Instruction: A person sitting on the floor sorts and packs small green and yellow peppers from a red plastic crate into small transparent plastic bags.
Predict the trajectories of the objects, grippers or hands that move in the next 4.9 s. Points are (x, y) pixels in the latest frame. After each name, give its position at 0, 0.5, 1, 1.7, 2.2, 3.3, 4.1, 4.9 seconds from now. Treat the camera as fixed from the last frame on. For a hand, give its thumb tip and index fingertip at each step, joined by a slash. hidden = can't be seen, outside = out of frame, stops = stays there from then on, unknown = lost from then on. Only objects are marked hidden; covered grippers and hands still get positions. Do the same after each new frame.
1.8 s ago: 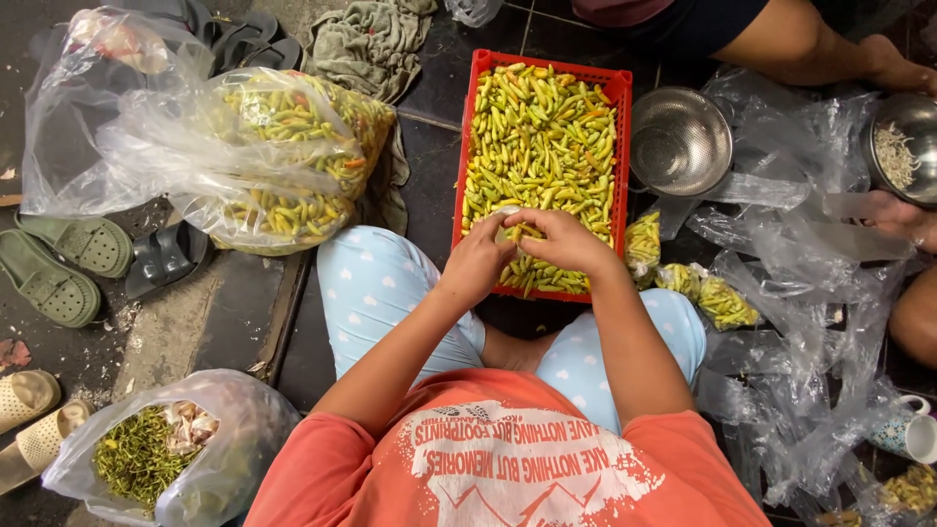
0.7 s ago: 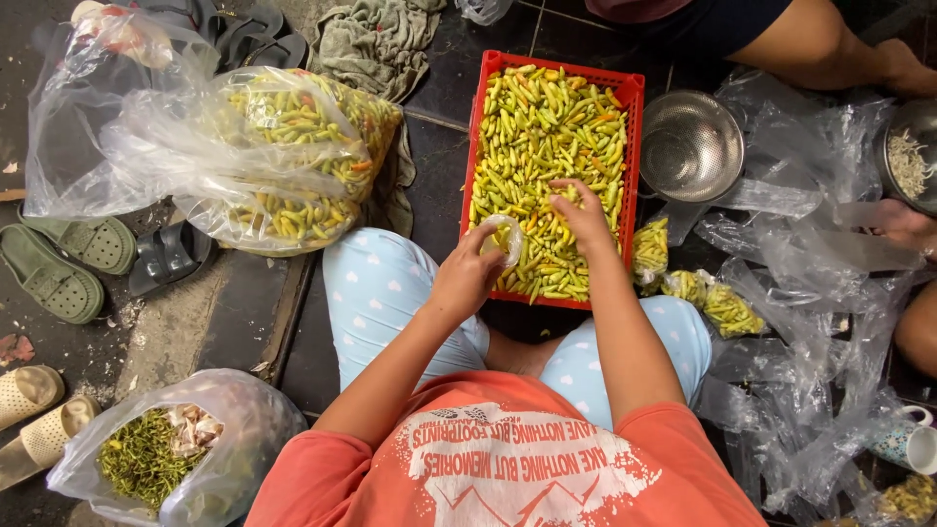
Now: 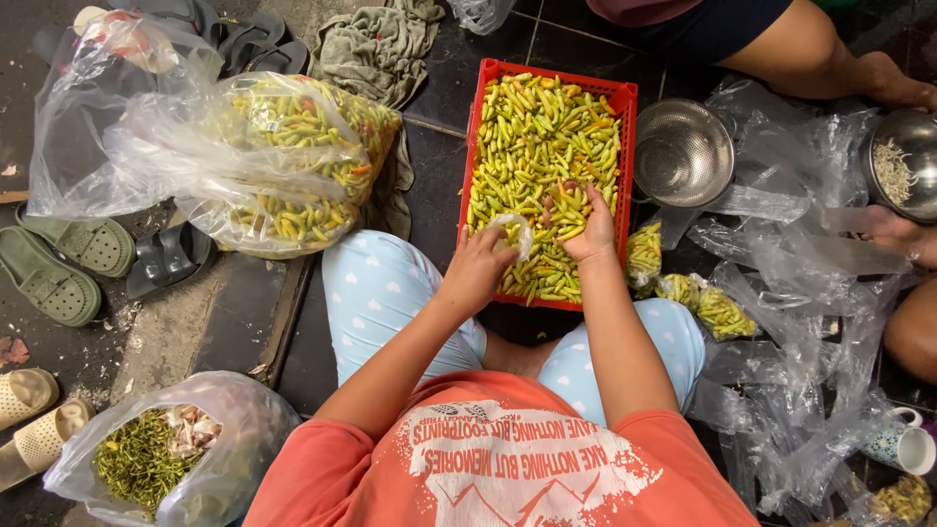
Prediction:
small clear plastic bag: (509, 237) (535, 224) (541, 225) (530, 226) (527, 224) (503, 212) (513, 220) (522, 222)
handful of green and yellow peppers: hidden hidden hidden hidden hidden hidden (562, 223) (532, 215)
left hand: (506, 264)/(509, 259) (539, 249)/(537, 244) (542, 250)/(536, 249) (533, 257)/(535, 248) (532, 252)/(530, 246) (506, 235)/(502, 231) (510, 241)/(510, 237) (521, 245)/(519, 243)
right hand: (590, 184)/(567, 183) (588, 177)/(573, 181) (574, 198)/(549, 192) (533, 227)/(539, 199) (537, 229)/(538, 219) (514, 234)/(534, 203) (581, 202)/(562, 192) (552, 183)/(541, 200)

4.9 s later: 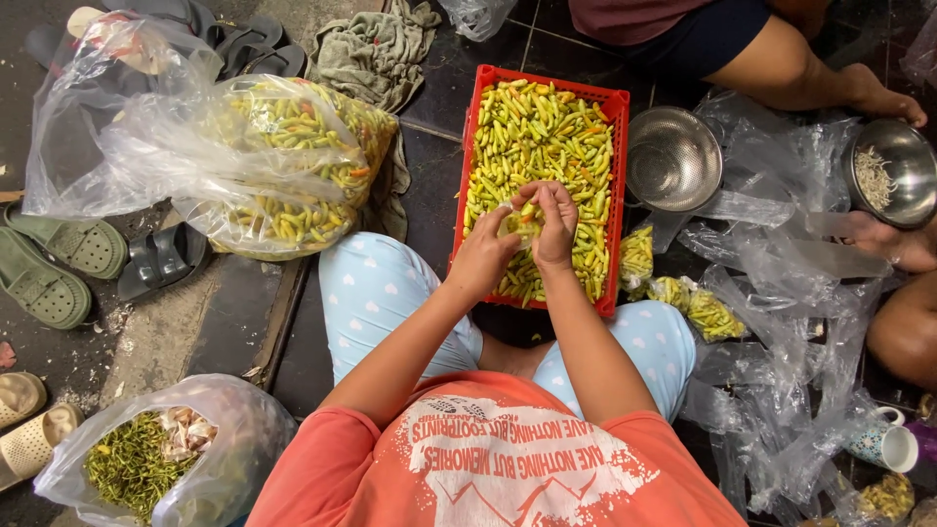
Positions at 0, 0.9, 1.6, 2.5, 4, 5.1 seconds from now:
small clear plastic bag: (518, 224) (515, 219) (497, 207) (512, 217) (516, 218) (513, 202)
left hand: (518, 247)/(515, 245) (522, 247)/(521, 242) (500, 229)/(497, 229) (502, 243)/(505, 237) (516, 245)/(512, 242) (506, 219)/(501, 219)
right hand: (548, 185)/(538, 202) (518, 217)/(531, 201) (504, 227)/(522, 210) (575, 180)/(564, 184) (526, 213)/(532, 202) (501, 228)/(521, 209)

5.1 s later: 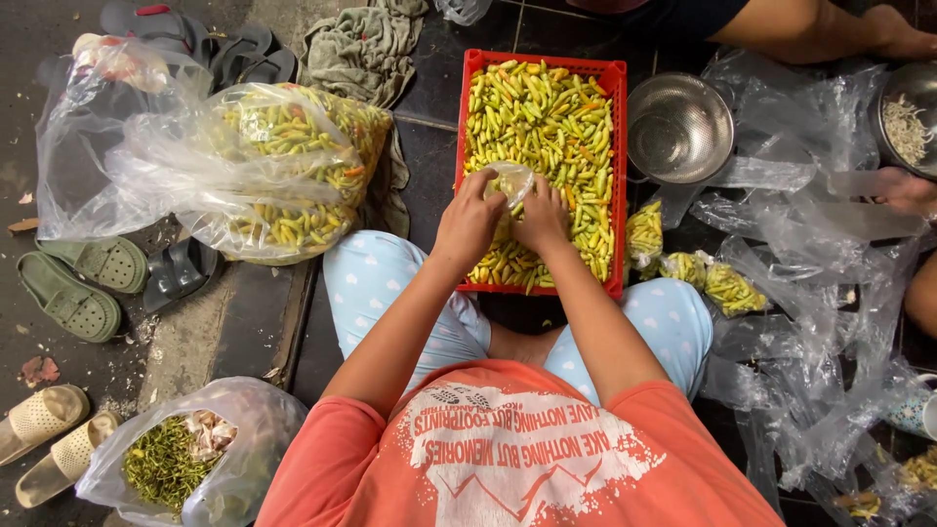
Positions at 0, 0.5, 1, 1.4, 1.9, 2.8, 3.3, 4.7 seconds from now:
small clear plastic bag: (508, 189) (496, 189) (518, 195) (518, 198) (520, 198) (517, 193) (521, 212) (468, 327)
handful of green and yellow peppers: hidden (542, 190) (562, 194) (568, 181) (544, 169) hidden hidden hidden
left hand: (503, 207)/(497, 206) (495, 217)/(492, 213) (515, 216)/(507, 216) (517, 221)/(510, 218) (529, 222)/(525, 219) (521, 221)/(516, 221) (523, 191)/(517, 179) (509, 315)/(497, 315)
right hand: (502, 216)/(522, 194) (526, 192)/(532, 181) (578, 173)/(556, 173) (584, 155)/(567, 151) (573, 133)/(560, 139) (567, 171)/(542, 152) (526, 194)/(540, 199) (515, 309)/(512, 310)

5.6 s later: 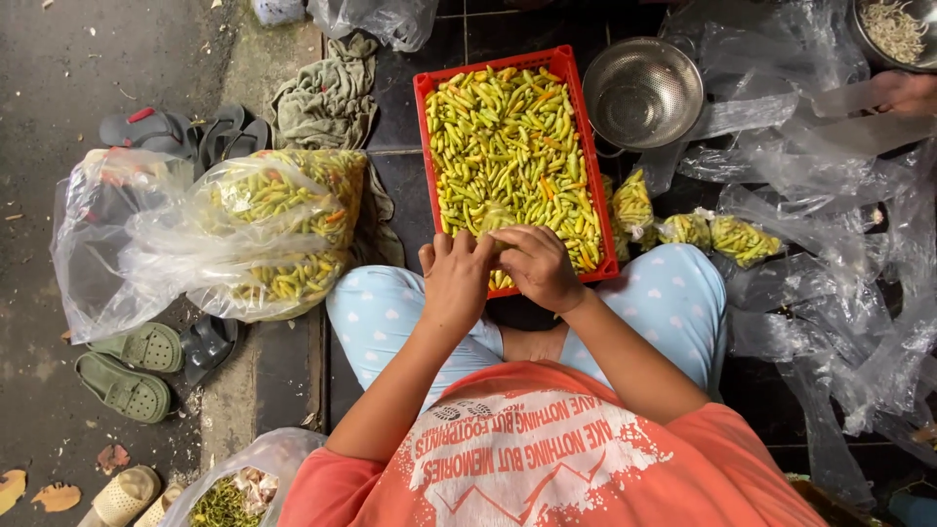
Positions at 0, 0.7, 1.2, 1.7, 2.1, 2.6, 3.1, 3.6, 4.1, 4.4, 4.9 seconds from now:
small clear plastic bag: (496, 228) (496, 271) (495, 267) (486, 270) (491, 267) (500, 264) (511, 265) (594, 232) (667, 186) stops
left hand: (492, 258)/(484, 257) (482, 259)/(483, 260) (474, 263)/(480, 259) (473, 259)/(471, 249) (481, 254)/(478, 244) (478, 247)/(478, 240) (495, 253)/(498, 251) (525, 246)/(528, 240) (535, 342)/(516, 315) (539, 332)/(527, 306) (540, 306)/(542, 299)
right hand: (491, 258)/(496, 260) (483, 239)/(482, 237) (478, 241)/(479, 230) (472, 250)/(472, 243) (485, 252)/(483, 245) (489, 245)/(507, 228) (499, 239)/(506, 231) (621, 196)/(619, 204) (633, 245)/(642, 245) (565, 321)/(557, 316) (553, 313)/(555, 313)

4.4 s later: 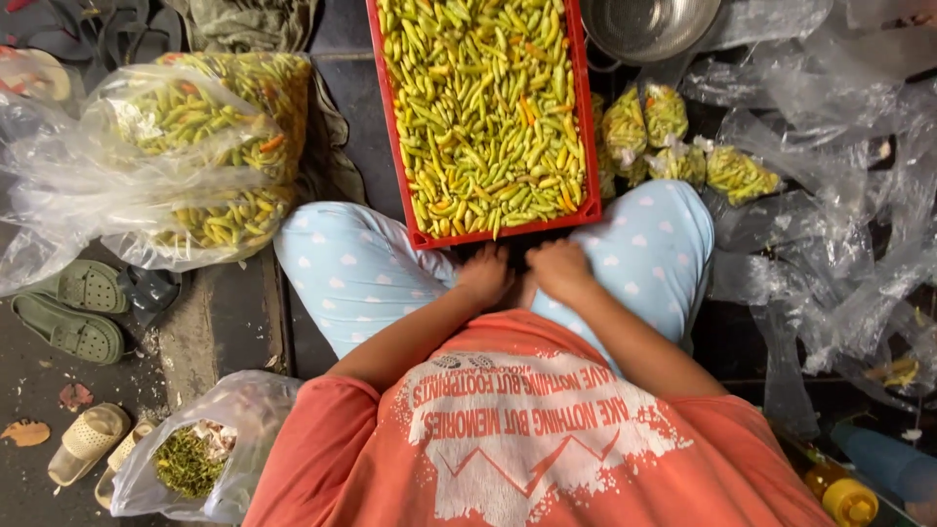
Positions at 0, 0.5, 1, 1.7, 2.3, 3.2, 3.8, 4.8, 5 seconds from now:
small clear plastic bag: hidden hidden hidden (652, 157) (438, 194) (469, 203) (466, 209) (426, 171) (436, 181)
left hand: (514, 274)/(503, 246) (516, 246)/(519, 238) (525, 251)/(525, 247) (584, 252)/(571, 199) (474, 227)/(474, 217) (467, 223)/(456, 220) (476, 241)/(470, 231) (449, 202)/(447, 198) (450, 208)/(447, 203)
right hand: (542, 265)/(533, 259) (530, 253)/(532, 253) (665, 209)/(673, 176) (644, 202)/(649, 204) (485, 210)/(487, 198) (479, 213)/(485, 186) (491, 200)/(489, 201) (442, 182)/(444, 163) (496, 81)/(519, 54)

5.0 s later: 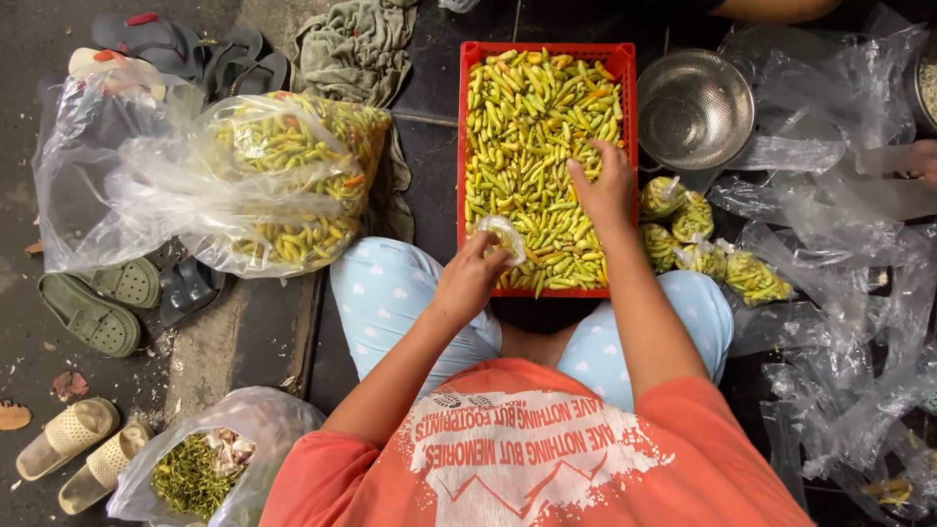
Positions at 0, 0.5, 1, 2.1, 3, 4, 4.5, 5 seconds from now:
small clear plastic bag: (499, 242) (506, 236) (502, 231) (523, 223) (529, 208) (530, 226) (534, 226) (539, 218)
handful of green and yellow peppers: hidden hidden (565, 186) (569, 188) (547, 201) (539, 210) (540, 219) hidden
left hand: (507, 267)/(505, 262) (511, 259)/(514, 256) (501, 254)/(503, 249) (509, 242)/(515, 237) (528, 231)/(533, 227) (530, 241)/(536, 234) (540, 251)/(544, 249) (537, 245)/(542, 240)
right hand: (564, 167)/(587, 150) (524, 179)/(557, 153) (571, 157)/(570, 152) (579, 157)/(561, 160) (549, 162)/(553, 154) (571, 173)/(539, 150) (572, 159)/(548, 151) (537, 223)/(545, 202)

